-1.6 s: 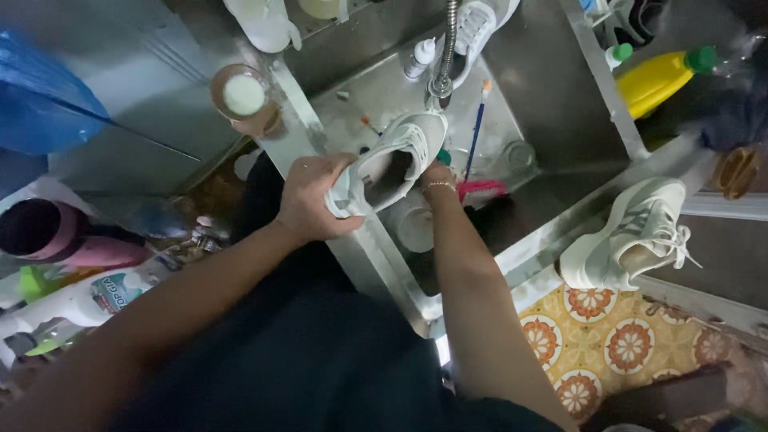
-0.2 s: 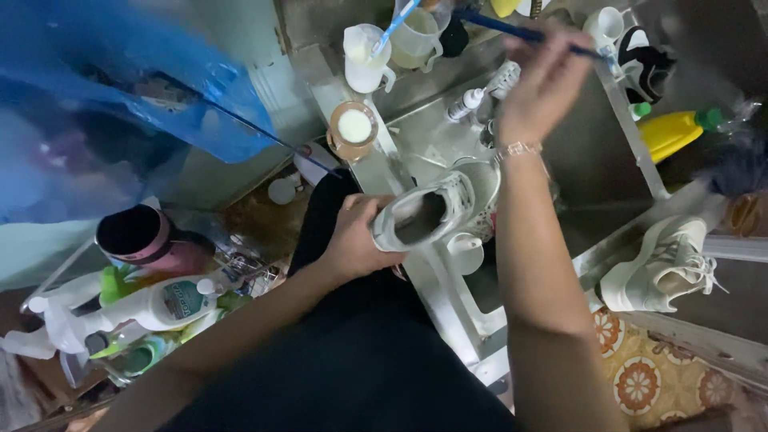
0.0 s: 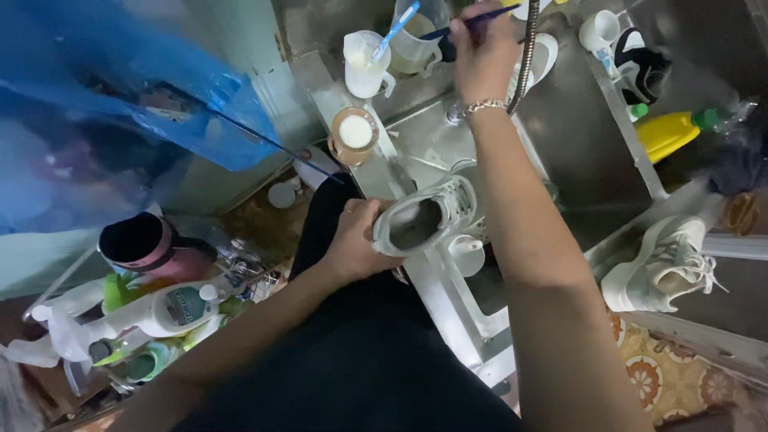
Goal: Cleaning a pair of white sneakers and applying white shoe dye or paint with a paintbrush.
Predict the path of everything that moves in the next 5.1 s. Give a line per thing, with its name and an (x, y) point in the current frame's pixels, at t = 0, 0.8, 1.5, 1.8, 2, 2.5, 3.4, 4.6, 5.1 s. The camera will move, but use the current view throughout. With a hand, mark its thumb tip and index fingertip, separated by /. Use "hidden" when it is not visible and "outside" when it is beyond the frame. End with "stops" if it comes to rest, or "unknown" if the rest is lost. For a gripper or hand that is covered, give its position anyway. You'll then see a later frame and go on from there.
white mesh sneaker: (427, 216) (449, 202) (446, 197) stops
blue paintbrush with wide orange bristles: (466, 23) (565, 215) (556, 229) (572, 232) (560, 242) (562, 257) (511, 243) (530, 53) (553, 194)
left hand: (408, 258)/(397, 208) (416, 253)/(403, 208) (421, 246)/(404, 207) (421, 246)/(409, 208) (423, 244)/(409, 204) (427, 237)/(413, 202) (425, 237)/(417, 194) (424, 244)/(406, 196) (438, 228)/(423, 193)
right hand: (465, 19)/(476, 13) (595, 225)/(606, 233) (572, 235)/(588, 244) (590, 242)/(603, 255) (572, 245)/(586, 253) (580, 259)/(595, 270) (531, 247)/(547, 258) (541, 50)/(557, 58) (587, 206)/(596, 222)

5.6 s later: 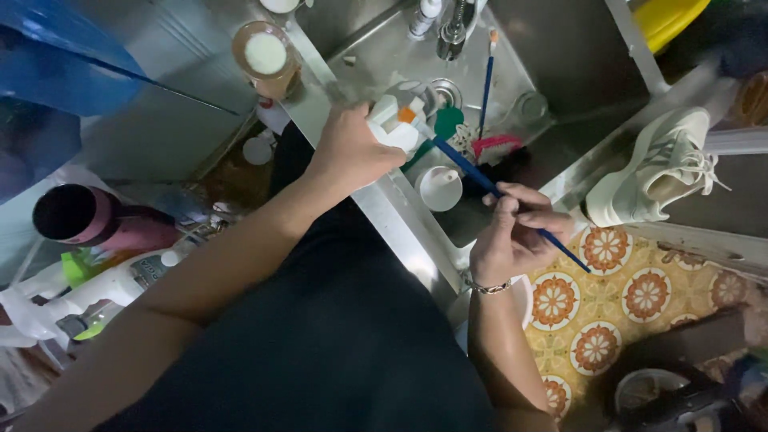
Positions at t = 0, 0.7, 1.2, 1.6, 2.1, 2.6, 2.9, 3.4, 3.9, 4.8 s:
white mesh sneaker: (400, 120) (397, 120) (402, 118) (399, 114) (401, 117) (403, 115) (403, 116) (397, 123) (374, 124) (395, 120)
blue paintbrush with wide orange bristles: (493, 191) (498, 193) (502, 190) (491, 188) (492, 186) (480, 188) (486, 191) (515, 45) outside (478, 155)
left hand: (399, 151)/(386, 126) (395, 155)/(382, 132) (394, 151)/(376, 128) (387, 143)/(381, 125) (386, 145)/(381, 124) (385, 146)/(379, 122) (385, 145)/(382, 122) (378, 143)/(375, 136) (371, 150)/(366, 131) (373, 138)/(373, 130)
right hand: (513, 199)/(534, 216) (513, 199)/(532, 215) (523, 198)/(538, 211) (512, 195)/(522, 207) (514, 194)/(524, 206) (506, 195)/(519, 206) (512, 194)/(524, 207) (550, 58)/(568, 75) outside (514, 155)/(516, 164)

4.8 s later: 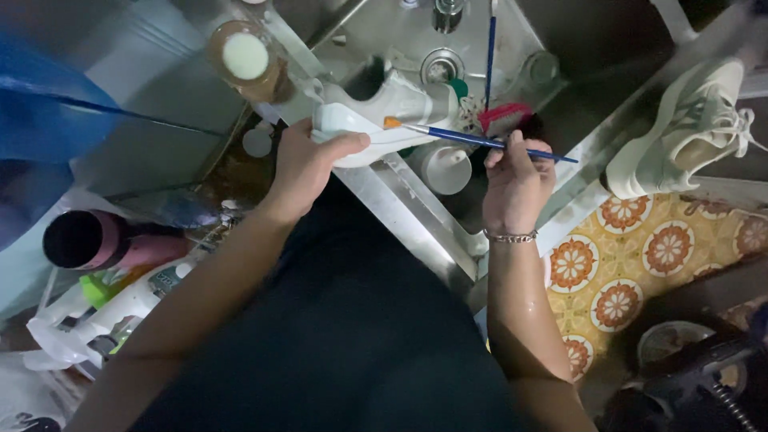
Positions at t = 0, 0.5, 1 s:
blue paintbrush with wide orange bristles: (480, 140) (494, 152) (499, 159)
right hand: (519, 137)/(523, 147) (528, 148)/(532, 156) (532, 157)/(541, 165)

